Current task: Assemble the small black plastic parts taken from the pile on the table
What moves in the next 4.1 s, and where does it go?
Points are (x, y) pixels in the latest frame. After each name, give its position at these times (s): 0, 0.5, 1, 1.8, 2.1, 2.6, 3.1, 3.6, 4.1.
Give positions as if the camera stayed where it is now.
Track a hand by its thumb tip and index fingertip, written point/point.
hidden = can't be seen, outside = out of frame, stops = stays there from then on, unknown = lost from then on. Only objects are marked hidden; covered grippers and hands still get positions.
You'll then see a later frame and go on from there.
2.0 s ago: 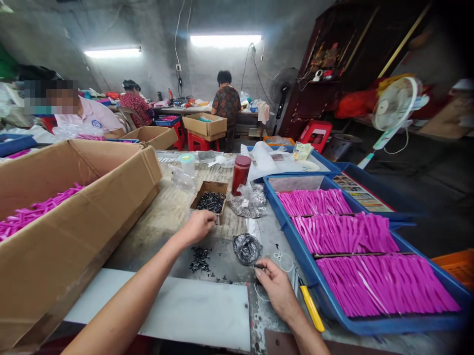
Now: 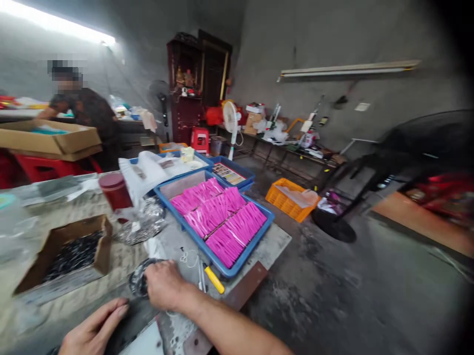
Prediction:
right hand: (151, 287)/(149, 278) (150, 286)/(142, 278) (156, 287)/(142, 287) (155, 288)/(146, 285) (151, 291)/(145, 286) (148, 293)/(145, 285) (146, 296)/(143, 289) (146, 299)/(142, 293) (145, 300)/(140, 294)

